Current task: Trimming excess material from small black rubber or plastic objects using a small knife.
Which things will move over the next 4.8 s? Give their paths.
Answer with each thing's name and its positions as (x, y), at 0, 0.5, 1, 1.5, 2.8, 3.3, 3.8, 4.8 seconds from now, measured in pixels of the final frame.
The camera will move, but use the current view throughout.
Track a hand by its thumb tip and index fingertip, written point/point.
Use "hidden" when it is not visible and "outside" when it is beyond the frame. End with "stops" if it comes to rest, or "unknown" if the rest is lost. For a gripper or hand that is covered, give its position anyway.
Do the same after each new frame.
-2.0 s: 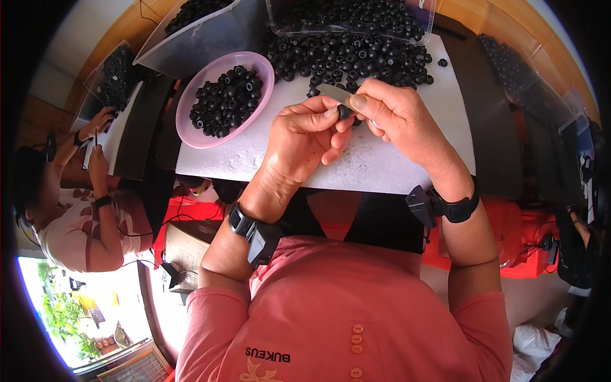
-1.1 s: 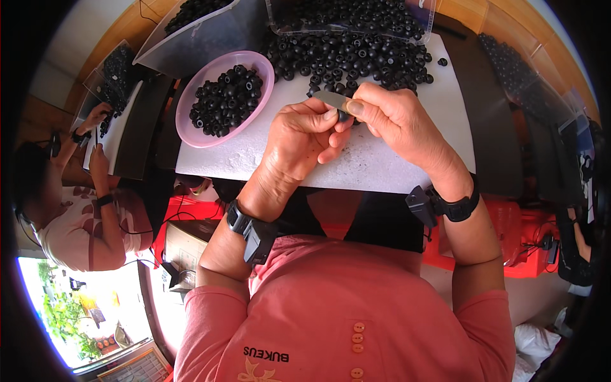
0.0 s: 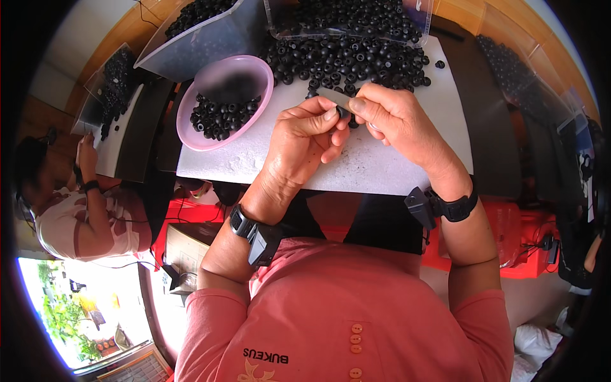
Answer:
small knife with white handle: (346, 101) (380, 67) (380, 68) (362, 87) (354, 108) (349, 114) (360, 97) (354, 112)
small black rubber cap: hidden (324, 105) (326, 107) (339, 110) (350, 118) (344, 126) (346, 116) (351, 124)
left hand: (332, 109)/(337, 108) (242, 87)/(247, 75) (316, 115)/(322, 103) (332, 113)/(339, 102) (338, 113)/(348, 116) (332, 118)/(342, 120) (334, 111)/(349, 107) (336, 117)/(345, 118)
right hand: (353, 103)/(363, 121) (386, 69)/(384, 97) (387, 67)/(383, 95) (370, 89)/(376, 113) (362, 109)/(368, 129) (359, 119)/(366, 130) (366, 104)/(372, 123) (362, 115)/(371, 135)

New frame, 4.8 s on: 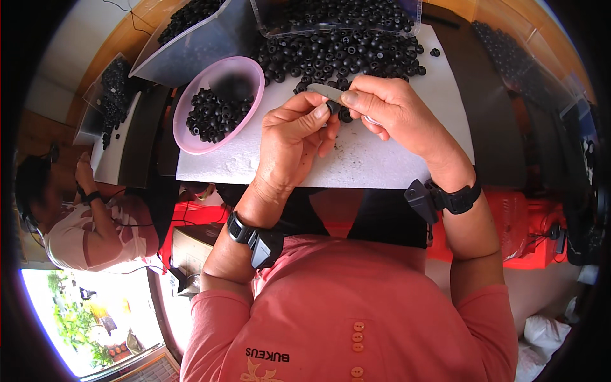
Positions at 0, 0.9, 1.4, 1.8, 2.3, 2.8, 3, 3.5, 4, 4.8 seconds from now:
small knife with white handle: (338, 95) (339, 101) (337, 102) (337, 100) (337, 102) (336, 105) (333, 107) (363, 64) (370, 61) (359, 73)
small black rubber cap: (332, 106) (336, 114) (334, 114) (334, 114) (334, 116) (335, 118) (332, 118) hidden hidden hidden
small black rubber cap: hidden hidden hidden hidden hidden hidden hidden hidden (306, 90) (308, 115)
right hand: (345, 97)/(358, 117) (347, 100)/(359, 120) (345, 101)/(359, 120) (345, 102)/(360, 121) (343, 103)/(357, 119) (347, 108)/(358, 118) (342, 110)/(354, 119) (371, 68)/(374, 98) (380, 64)/(378, 93) (366, 75)/(371, 101)

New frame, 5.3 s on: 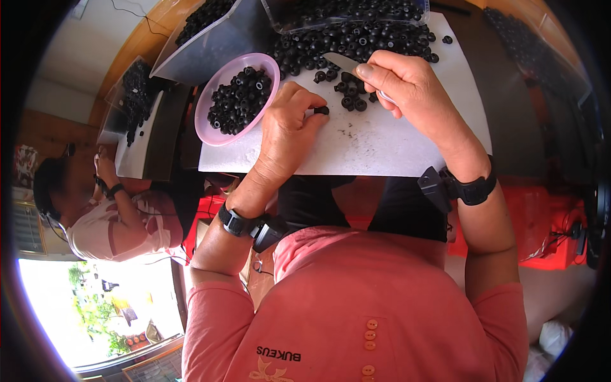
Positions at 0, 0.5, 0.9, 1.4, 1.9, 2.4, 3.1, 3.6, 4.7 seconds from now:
small knife with white handle: (353, 68) (355, 72) (354, 74) (350, 79) (352, 82) (354, 83) (351, 84) (343, 100) (352, 79)
small black rubber cap: (322, 111) (321, 106) (335, 95) (354, 88) (349, 93) (349, 94) (348, 96) hidden (346, 97)
left hand: (321, 118)/(320, 105) (325, 115)/(325, 97) (333, 98)/(339, 83) (351, 91)/(351, 88) (344, 91)/(345, 85) (338, 93)/(346, 88) stops
right hand: (360, 69)/(373, 92) (361, 70)/(373, 94) (363, 77)/(372, 95) (358, 84)/(366, 97) (358, 87)/(370, 104) (362, 86)/(373, 103) (359, 87)/(371, 103) (354, 103)/(364, 108) (361, 79)/(369, 99)

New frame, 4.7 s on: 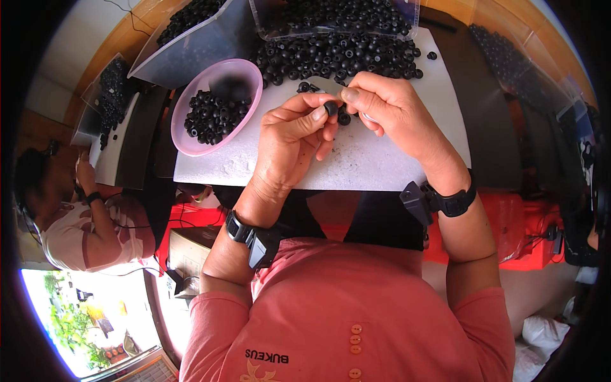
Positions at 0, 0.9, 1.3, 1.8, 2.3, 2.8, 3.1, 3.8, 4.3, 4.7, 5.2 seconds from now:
small knife with white handle: (338, 91) (332, 98) (329, 101) (329, 101) (368, 52) (363, 61) (356, 66) (347, 86) (346, 91) (343, 95) (339, 104)
small black rubber cap: (330, 108) (331, 111) (329, 113) (328, 113) (226, 86) hidden hidden hidden hidden hidden hidden
small black rubber cap: (304, 87) (304, 87) (304, 87) (304, 87) (304, 87) (306, 84) (305, 90) (337, 99) (345, 106) (340, 108) (329, 98)
left hand: (321, 106)/(332, 101) (321, 107)/(326, 106) (320, 108)/(324, 110) (319, 107)/(328, 109) (224, 94)/(225, 80) (298, 86)/(297, 79) (300, 92)/(301, 84) (327, 100)/(336, 95) (334, 103)/(342, 102) (331, 104)/(338, 104) (321, 96)/(335, 92)
right hand: (347, 92)/(353, 112) (340, 100)/(352, 115) (338, 101)/(348, 115) (338, 106)/(348, 115) (374, 56)/(371, 83) (372, 61)/(370, 91) (364, 67)/(364, 96) (356, 86)/(360, 103) (356, 90)/(360, 109) (351, 94)/(357, 112) (350, 108)/(356, 119)

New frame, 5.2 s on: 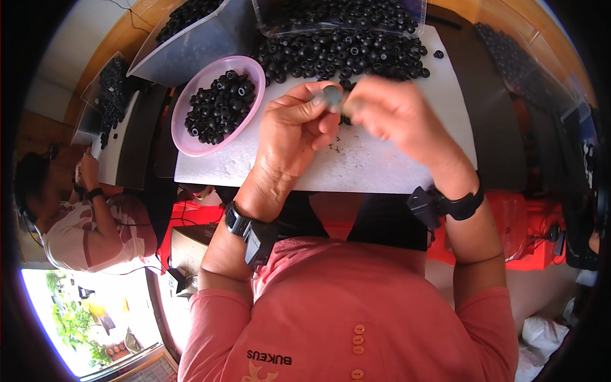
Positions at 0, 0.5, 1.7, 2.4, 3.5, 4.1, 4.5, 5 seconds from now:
small knife with white handle: (342, 101) (347, 87) (342, 89) (335, 96) (333, 95) (334, 96) (343, 83) (375, 54)
left hand: (323, 93)/(337, 89) (327, 95)/(338, 90) (324, 101)/(334, 94) (323, 101)/(329, 103) (316, 102)/(329, 103) (318, 101)/(328, 105) (315, 98)/(329, 91) (271, 93)/(271, 81)
right hand: (353, 106)/(359, 117) (358, 88)/(366, 110) (346, 95)/(357, 114) (344, 95)/(358, 116) (342, 97)/(356, 111) (344, 99)/(357, 111) (352, 85)/(358, 105) (371, 66)/(375, 83)

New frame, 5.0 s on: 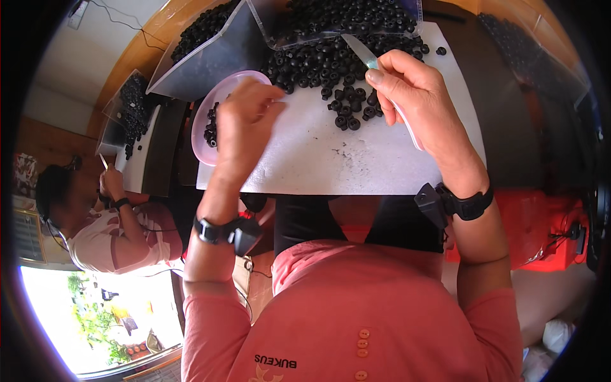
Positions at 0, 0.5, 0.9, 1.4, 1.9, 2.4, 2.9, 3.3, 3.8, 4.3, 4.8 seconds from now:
small knife with white handle: (372, 63) (371, 70) (368, 68) (364, 69) (343, 89) (339, 97) (339, 100) (339, 101) (338, 104) stops
small black rubber cap: (327, 93) (330, 92) (315, 97) (315, 86) (332, 104) (328, 112) (325, 112) (324, 113) stops
left hand: (282, 107)/(281, 95) (324, 95)/(321, 85) (313, 101)/(311, 88) (316, 89)/(316, 82) (328, 101)/(338, 97) (326, 108)/(337, 108) (325, 108)/(334, 109) (325, 110)/(332, 109) (325, 112)/(331, 112) (321, 109)/(334, 111) (324, 113)/(337, 112)
right hand: (369, 75)/(376, 91) (369, 79)/(373, 93) (365, 77)/(370, 91) (363, 74)/(366, 91) (349, 91)/(357, 108) (345, 101)/(357, 117) (344, 103)/(358, 120) (345, 104)/(359, 120) (344, 107)/(359, 121) stops

